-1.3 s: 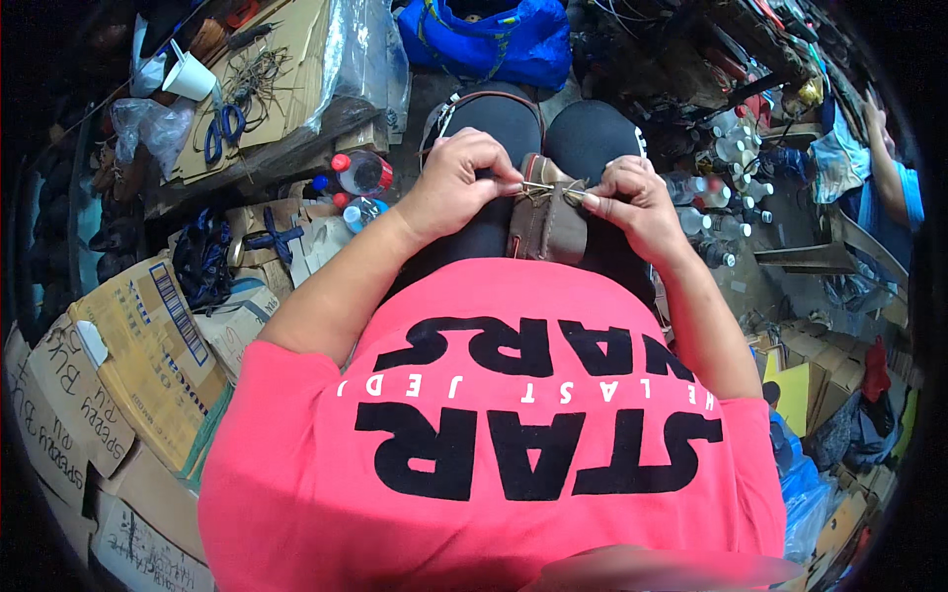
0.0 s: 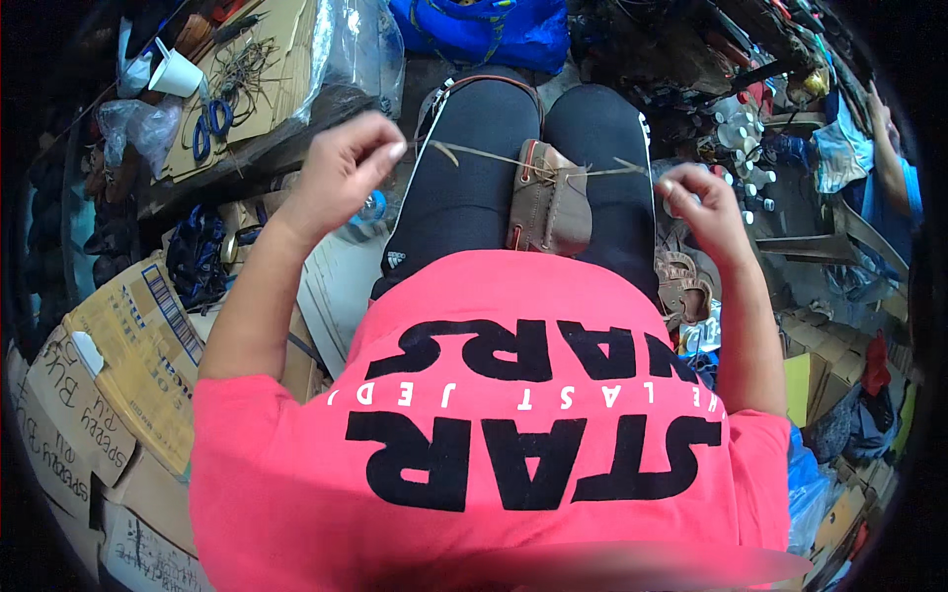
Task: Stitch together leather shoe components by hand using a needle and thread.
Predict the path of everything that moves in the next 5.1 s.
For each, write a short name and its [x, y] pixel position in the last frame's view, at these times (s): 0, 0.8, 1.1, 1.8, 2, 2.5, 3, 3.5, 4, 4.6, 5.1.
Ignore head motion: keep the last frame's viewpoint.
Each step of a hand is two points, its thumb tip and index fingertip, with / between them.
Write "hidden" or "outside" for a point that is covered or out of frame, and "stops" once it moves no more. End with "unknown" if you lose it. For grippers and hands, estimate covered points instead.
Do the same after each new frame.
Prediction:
brown leather shoe upper: [551, 204] [549, 212] [546, 211] [546, 211] [546, 211] [547, 210] [550, 209] [552, 215] hidden hidden [529, 198]
needle with tan thread: [421, 142] [496, 162] [524, 171] [520, 112] [518, 92] [520, 168] [523, 175] [441, 150] [441, 150] [441, 150] [467, 178]
needle with tan thread: [640, 169] [606, 181] [593, 186] [548, 133] [531, 115] [551, 160] [550, 170] [560, 176] hidden hidden hidden
left hand: [397, 153]/[401, 151] [534, 169]/[509, 160] [517, 175]/[491, 166] [585, 133]/[595, 115] [520, 85]/[527, 71] [522, 156]/[537, 147] [524, 166]/[536, 161] [546, 165]/[555, 166] [563, 238]/[567, 229] [549, 242]/[546, 235] [482, 150]/[490, 141]
right hand: [661, 190]/[658, 187] [588, 175]/[610, 182] [605, 187]/[622, 196] [601, 105]/[566, 48] [572, 140]/[583, 100] [573, 207]/[575, 198] [578, 208]/[579, 200] [582, 209]/[576, 192] [602, 209]/[605, 182] [539, 187]/[525, 139] [548, 175]/[537, 138]

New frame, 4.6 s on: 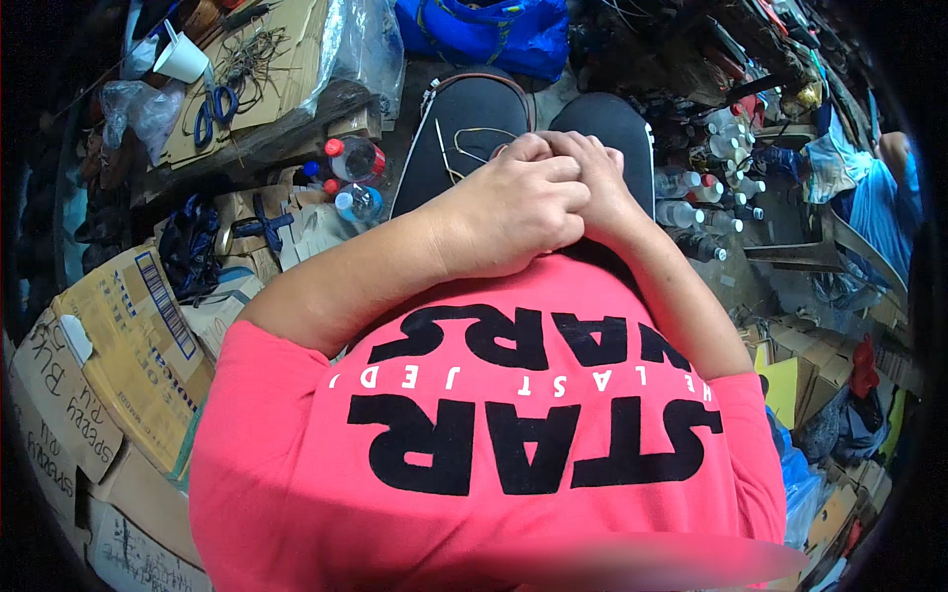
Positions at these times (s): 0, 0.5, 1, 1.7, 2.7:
needle with tan thread: [443, 151] [474, 176] [461, 159] [517, 162] [482, 165]
left hand: [554, 241]/[552, 234] [492, 150]/[502, 141] [531, 131]/[535, 127] [530, 183]/[535, 158] [456, 165]/[452, 158]
right hand: [543, 189]/[531, 142] [552, 178]/[543, 142] [579, 227]/[580, 189] [583, 209]/[590, 198] [669, 226]/[666, 220]

